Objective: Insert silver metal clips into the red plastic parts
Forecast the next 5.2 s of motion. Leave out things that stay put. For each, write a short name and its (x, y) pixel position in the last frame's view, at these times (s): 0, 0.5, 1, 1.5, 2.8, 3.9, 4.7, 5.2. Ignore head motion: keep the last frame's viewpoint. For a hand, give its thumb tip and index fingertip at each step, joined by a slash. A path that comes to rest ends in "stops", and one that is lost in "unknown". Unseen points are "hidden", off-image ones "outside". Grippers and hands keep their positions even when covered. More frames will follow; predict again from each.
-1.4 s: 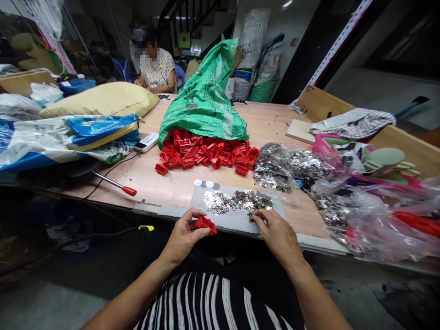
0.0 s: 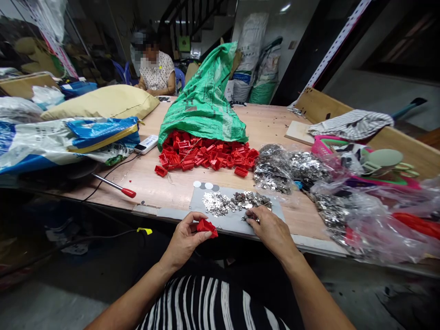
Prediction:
red plastic part: (207, 228) (208, 228) (207, 227) (208, 227) (209, 228) (210, 229) (204, 218) (204, 219)
silver metal clip: hidden hidden hidden hidden (235, 219) (221, 227) (213, 221) (212, 221)
left hand: (212, 232)/(207, 219) (212, 232)/(208, 219) (212, 230)/(207, 218) (212, 232)/(208, 218) (214, 232)/(208, 219) (213, 233)/(216, 222) (205, 224)/(213, 210) (209, 225)/(213, 211)
right hand: (250, 219)/(248, 217) (251, 215)/(249, 217) (251, 213)/(249, 215) (248, 216)/(247, 217) (243, 218)/(240, 217) (221, 225)/(219, 230) (220, 223)/(213, 220) (219, 224)/(212, 223)

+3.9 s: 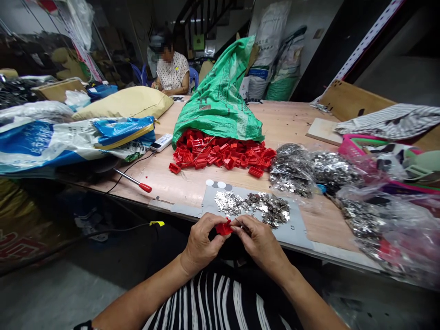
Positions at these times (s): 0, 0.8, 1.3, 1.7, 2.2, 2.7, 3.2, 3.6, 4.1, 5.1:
red plastic part: (223, 228) (216, 217) (216, 218) (216, 217) (216, 217) (217, 216) (216, 217) (217, 218) stops
silver metal clip: (234, 227) (225, 221) (225, 221) (224, 221) (224, 221) (224, 220) (223, 221) (224, 221) (224, 222) hidden
left hand: (226, 232)/(229, 222) (218, 223)/(227, 210) (222, 224)/(226, 211) (222, 224)/(225, 209) (222, 226)/(224, 212) (222, 225)/(223, 212) (222, 225)/(223, 212) (222, 226)/(224, 213) (221, 226)/(224, 214) (217, 211)/(214, 215)
right hand: (235, 225)/(232, 231) (233, 223)/(226, 220) (231, 224)/(224, 223) (232, 223)/(225, 223) (231, 225)/(225, 225) (229, 221)/(225, 224) (230, 223)/(225, 225) (230, 224)/(225, 226) (229, 223)/(226, 226) (235, 222)/(226, 208)

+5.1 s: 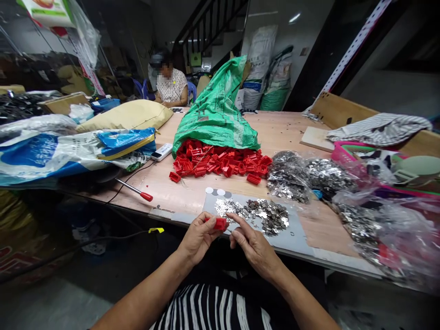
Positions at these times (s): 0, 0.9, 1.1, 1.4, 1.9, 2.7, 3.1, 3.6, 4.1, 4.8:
red plastic part: (220, 225) (225, 242) (224, 251) hidden hidden hidden hidden hidden hidden hidden
red plastic part: hidden hidden hidden hidden hidden (202, 175) (198, 183) (208, 190) (222, 212) (225, 223)
thin metal pick tool: hidden hidden hidden hidden hidden hidden hidden (258, 219) (259, 220) (247, 229)
silver metal clip: hidden hidden hidden hidden hidden hidden hidden hidden (243, 218) (233, 223)
left hand: (217, 218)/(214, 223) (222, 235)/(221, 238) (222, 245)/(220, 248) (216, 247)/(216, 242) (224, 238)/(227, 240) (202, 178)/(203, 172) (199, 186)/(195, 184) (206, 186)/(206, 181) (226, 216)/(220, 202) (230, 229)/(228, 216)
right hand: (234, 229)/(226, 215) (228, 246)/(227, 239) (230, 255)/(226, 244) (240, 248)/(236, 240) (256, 222)/(254, 221) (258, 223)/(259, 226) (254, 222)/(253, 223) (253, 221)/(252, 223) (247, 218)/(245, 220) (236, 223)/(234, 227)

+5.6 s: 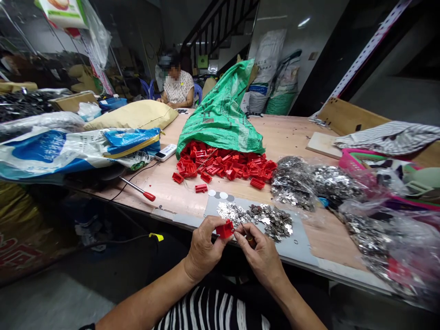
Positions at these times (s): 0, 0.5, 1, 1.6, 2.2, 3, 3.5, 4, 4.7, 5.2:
red plastic part: (225, 230) (226, 233) (227, 235) (226, 234) (225, 233) (226, 234) (224, 234) (226, 249) (214, 233) (213, 230)
left hand: (228, 234)/(228, 223) (229, 235)/(229, 226) (230, 238)/(233, 228) (231, 236)/(233, 227) (230, 235)/(232, 226) (230, 238)/(230, 226) (231, 240)/(230, 227) (232, 251)/(235, 242) (220, 238)/(215, 227) (218, 235)/(215, 224)
right hand: (236, 231)/(236, 235) (236, 230)/(238, 236) (236, 234)/(240, 241) (235, 232)/(238, 240) (237, 232)/(239, 239) (239, 234)/(242, 241) (239, 232)/(240, 238) (232, 242)/(238, 250) (237, 229)/(234, 229) (235, 225)/(233, 227)

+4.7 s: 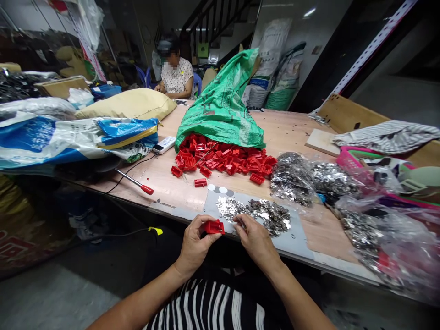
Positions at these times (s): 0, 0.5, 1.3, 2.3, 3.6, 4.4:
red plastic part: (214, 227) (213, 225) (214, 223) (217, 223) (218, 218) (219, 220)
left hand: (221, 233)/(215, 222) (219, 230)/(215, 219) (220, 229)/(216, 212) (219, 220)/(218, 209) (224, 227)/(225, 210) (222, 227)/(225, 215)
right hand: (237, 224)/(233, 224) (235, 220)/(233, 221) (235, 219)/(231, 220) (229, 225)/(226, 229) stops

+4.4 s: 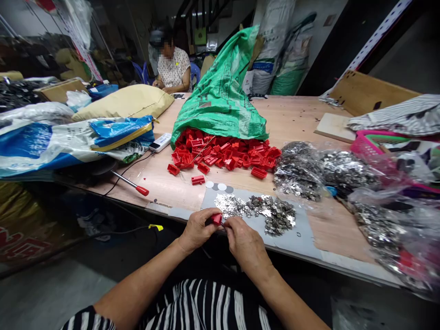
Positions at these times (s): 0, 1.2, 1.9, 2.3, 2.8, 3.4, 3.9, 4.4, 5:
red plastic part: (217, 219) (216, 220) (217, 220) (210, 220) (220, 230) (225, 240) hidden hidden hidden
left hand: (220, 226)/(223, 214) (222, 228)/(226, 211) (221, 227)/(226, 211) (218, 224)/(213, 214) (216, 219)/(220, 222) (221, 229)/(222, 232) (215, 236)/(216, 236) (213, 233)/(214, 233) (215, 237)/(215, 231)
right hand: (230, 228)/(224, 229) (229, 229)/(221, 228) (228, 228)/(221, 227) (239, 229)/(231, 223) (232, 236)/(222, 220) (228, 243)/(227, 234) (231, 252)/(227, 243) (230, 249)/(225, 243) (212, 196)/(206, 184)

